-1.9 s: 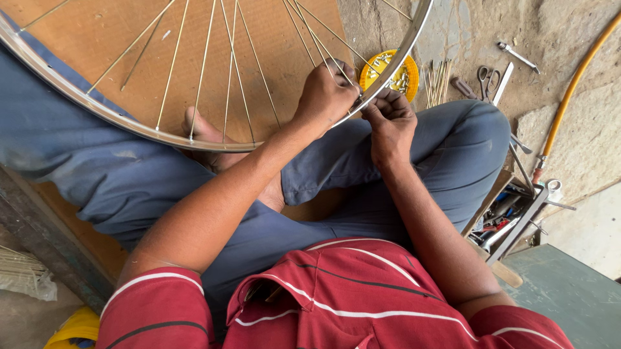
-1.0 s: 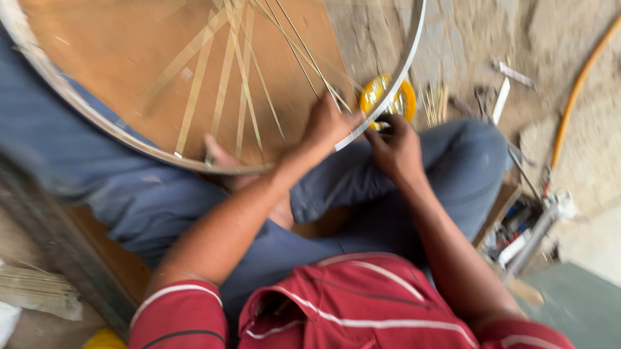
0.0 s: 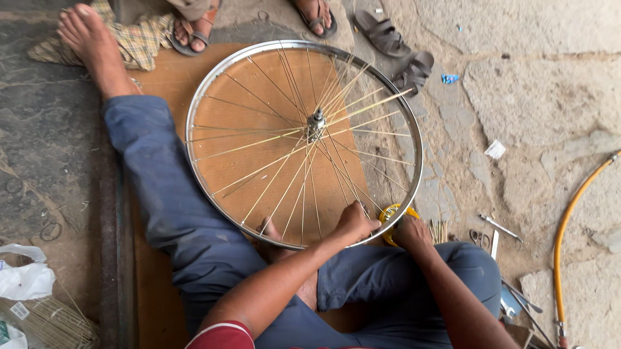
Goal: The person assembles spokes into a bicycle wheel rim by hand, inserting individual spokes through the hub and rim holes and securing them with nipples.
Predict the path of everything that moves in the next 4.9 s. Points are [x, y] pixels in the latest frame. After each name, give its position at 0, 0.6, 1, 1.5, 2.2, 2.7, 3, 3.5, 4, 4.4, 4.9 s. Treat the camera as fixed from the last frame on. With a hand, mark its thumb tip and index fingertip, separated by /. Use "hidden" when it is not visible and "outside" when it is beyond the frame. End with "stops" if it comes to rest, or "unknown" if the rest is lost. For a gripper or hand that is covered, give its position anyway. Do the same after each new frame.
spoked bicycle wheel with silver rim: [309, 138] [304, 141] [309, 140] [310, 137] [299, 155] [271, 184] [271, 189] [271, 185] [272, 183] [272, 178] [270, 176]
left hand: [377, 223]/[364, 209] [374, 225]/[364, 225] [377, 225]/[369, 220] [376, 226]/[369, 223] [343, 221]/[333, 214] [354, 215]/[347, 218] [354, 212]/[348, 215] [354, 211]/[349, 213] [354, 212]/[349, 215] [354, 214]/[347, 209] [356, 224]/[346, 212]
right hand: [397, 231]/[398, 225] [390, 234]/[387, 232] [391, 233]/[390, 230] [393, 230]/[392, 227] [380, 239]/[377, 245] [375, 238]/[377, 236] [361, 240]/[363, 235] [358, 231]/[363, 227] [358, 233]/[359, 231] [361, 233]/[355, 238] [365, 232]/[362, 235]

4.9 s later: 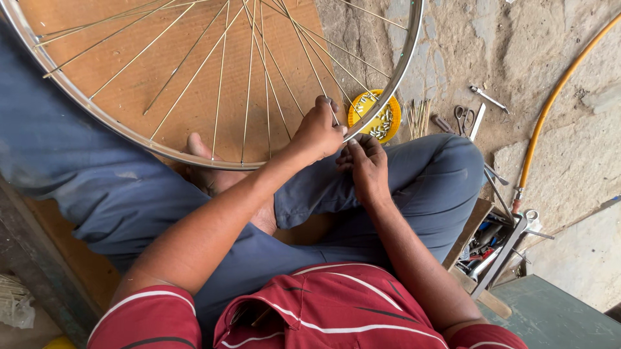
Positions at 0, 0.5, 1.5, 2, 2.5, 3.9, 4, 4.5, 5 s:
spoked bicycle wheel with silver rim: [218, 53] [222, 48] [222, 39] [222, 36] [224, 26] [228, 27] [226, 28] [217, 44] [218, 39]
left hand: [344, 128]/[331, 110] [348, 125]/[329, 104] [341, 126]/[326, 108] [337, 128]/[325, 111] [340, 135]/[312, 99] [236, 179]/[243, 163] [253, 141]/[245, 134] [272, 46]/[279, 48] [266, 43]/[271, 48]
right hand: [354, 140]/[349, 140] [368, 122]/[361, 127] [367, 123]/[357, 127] [364, 122]/[356, 127] [365, 123]/[365, 126] [314, 165]/[293, 144] [332, 82]/[330, 44] [302, 32]/[288, 43] outside

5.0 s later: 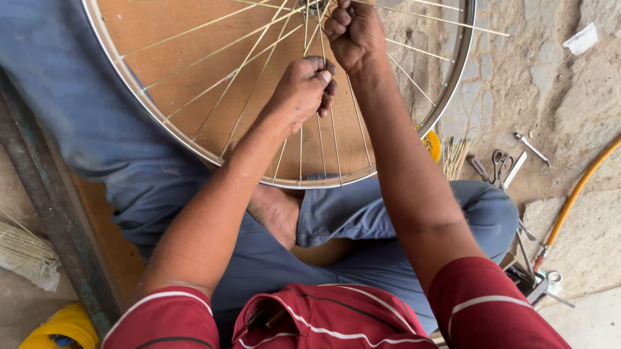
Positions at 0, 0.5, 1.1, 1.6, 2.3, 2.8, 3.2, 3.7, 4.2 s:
spoked bicycle wheel with silver rim: [283, 60] [282, 62] [278, 65] [282, 70] [295, 85] [281, 87] [278, 93] [283, 92] [291, 89]
left hand: [330, 74]/[334, 79] [328, 74]/[332, 79] [324, 78]/[330, 80] [373, 103]/[378, 97] [409, 147]/[406, 145] [410, 139]/[403, 132] [408, 140]/[401, 137] [406, 138]/[401, 138] [406, 141]/[401, 142]
right hand: outside/[352, 0] outside [438, 29]/[430, 40] [363, 207]/[361, 199] [414, 163]/[413, 157] [410, 165]/[415, 162] [416, 160]/[418, 156] [400, 151]/[405, 149] [399, 160]/[398, 152]

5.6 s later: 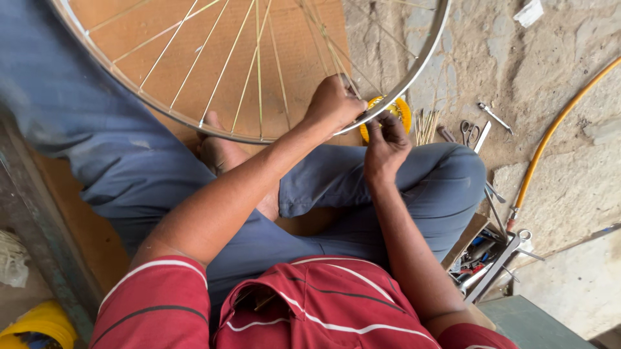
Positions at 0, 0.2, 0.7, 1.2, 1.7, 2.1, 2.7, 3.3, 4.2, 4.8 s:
spoked bicycle wheel with silver rim: [254, 47] [258, 36] [270, 19] [263, 22] [269, 21] [270, 5] outside [254, 28] [247, 50] [255, 41]
left hand: [362, 104]/[355, 101] [363, 104]/[357, 100] [366, 107]/[358, 93] [368, 106]/[354, 90] [369, 117]/[356, 112] [363, 117]/[351, 103] [358, 128]/[346, 119] [362, 115]/[345, 96] [366, 114]/[354, 106] [364, 112]/[352, 102]
right hand: [372, 120]/[376, 113] [369, 120]/[373, 116] [372, 119]/[373, 121] [374, 121]/[379, 120] [399, 127]/[395, 118] [391, 133]/[388, 127] [385, 133]/[389, 131] [387, 134]/[387, 129] [387, 140]/[381, 133] [366, 131]/[373, 131]

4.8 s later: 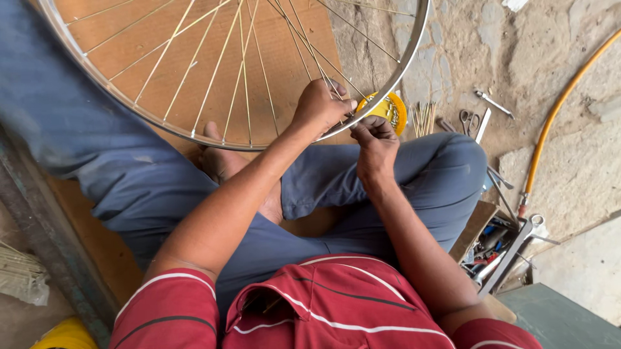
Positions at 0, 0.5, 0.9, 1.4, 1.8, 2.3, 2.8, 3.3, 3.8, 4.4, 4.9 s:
spoked bicycle wheel with silver rim: [238, 48] [235, 47] [233, 37] [236, 32] [228, 27] [242, 5] [243, 4] [253, 1] [263, 8] [243, 28] [258, 24]
left hand: [352, 104]/[339, 96] [354, 103]/[341, 97] [354, 103]/[344, 91] [360, 106]/[343, 96] [355, 110]/[339, 94] [354, 116]/[340, 105] [351, 109]/[338, 94] [319, 93]/[326, 73] [305, 57]/[339, 63] [320, 118]/[310, 115] [340, 112]/[334, 94]
right hand: [356, 122]/[363, 122] [355, 120]/[357, 115] [358, 118]/[357, 115] [360, 119]/[361, 115] [377, 118]/[379, 113] [490, 99]/[419, 79] [515, 89]/[439, 56] [385, 113]/[390, 99] [375, 111]/[377, 104] [371, 112]/[376, 111] [383, 113]/[385, 108]

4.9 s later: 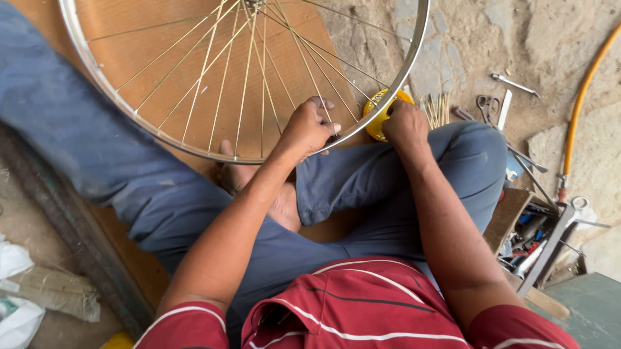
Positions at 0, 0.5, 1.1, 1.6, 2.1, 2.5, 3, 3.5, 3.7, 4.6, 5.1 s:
spoked bicycle wheel with silver rim: [247, 52] [239, 48] outside outside outside outside outside outside outside stops
left hand: [337, 125]/[330, 108] [342, 120]/[332, 108] [348, 118]/[338, 105] [353, 119]/[343, 106] [353, 120]/[342, 107] [351, 119]/[339, 105] [347, 118]/[336, 104] [343, 124]/[336, 112] [349, 126]/[343, 114] [347, 127]/[340, 119] [346, 126]/[336, 121]
right hand: [386, 119]/[388, 113] [391, 120]/[391, 119] [373, 140]/[374, 134] [358, 133]/[363, 133] [361, 133]/[366, 132] [359, 132]/[365, 131] [352, 135]/[358, 134] [351, 129]/[349, 126] [349, 131]/[347, 130] [343, 136]/[343, 133] [344, 135]/[342, 133]

